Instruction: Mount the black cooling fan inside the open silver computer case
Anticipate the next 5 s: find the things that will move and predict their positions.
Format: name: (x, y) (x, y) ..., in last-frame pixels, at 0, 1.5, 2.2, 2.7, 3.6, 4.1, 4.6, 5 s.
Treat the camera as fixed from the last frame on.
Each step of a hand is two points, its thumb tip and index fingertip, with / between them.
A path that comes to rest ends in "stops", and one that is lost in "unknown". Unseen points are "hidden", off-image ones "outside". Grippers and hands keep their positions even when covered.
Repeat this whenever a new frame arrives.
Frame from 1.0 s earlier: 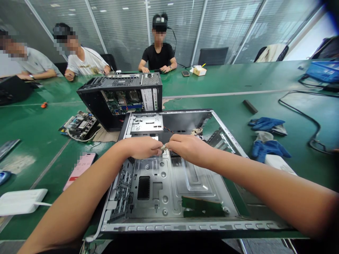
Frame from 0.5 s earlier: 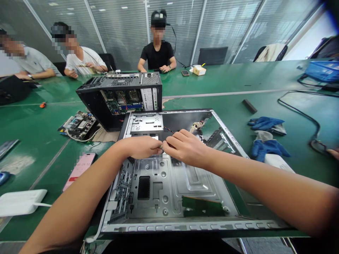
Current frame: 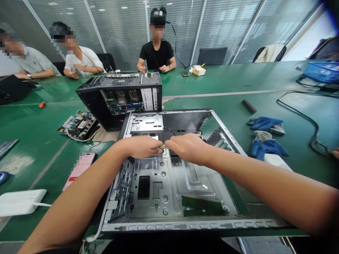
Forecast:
bundle of light-colored wires with connectors: (164, 146) (163, 147) (163, 149) (165, 149) (162, 154) stops
left hand: (161, 151)/(155, 155) (161, 150)/(155, 155) (161, 153)/(158, 158) (162, 154)/(160, 156) (156, 159)/(152, 163) (154, 156)/(151, 160) (155, 158)/(151, 160) (156, 157)/(152, 159)
right hand: (173, 145)/(173, 148) (171, 144)/(165, 146) (171, 147)/(172, 150) (169, 151)/(172, 153) (165, 156)/(168, 159) (163, 149)/(172, 157) (161, 151)/(170, 159) (163, 152)/(171, 161)

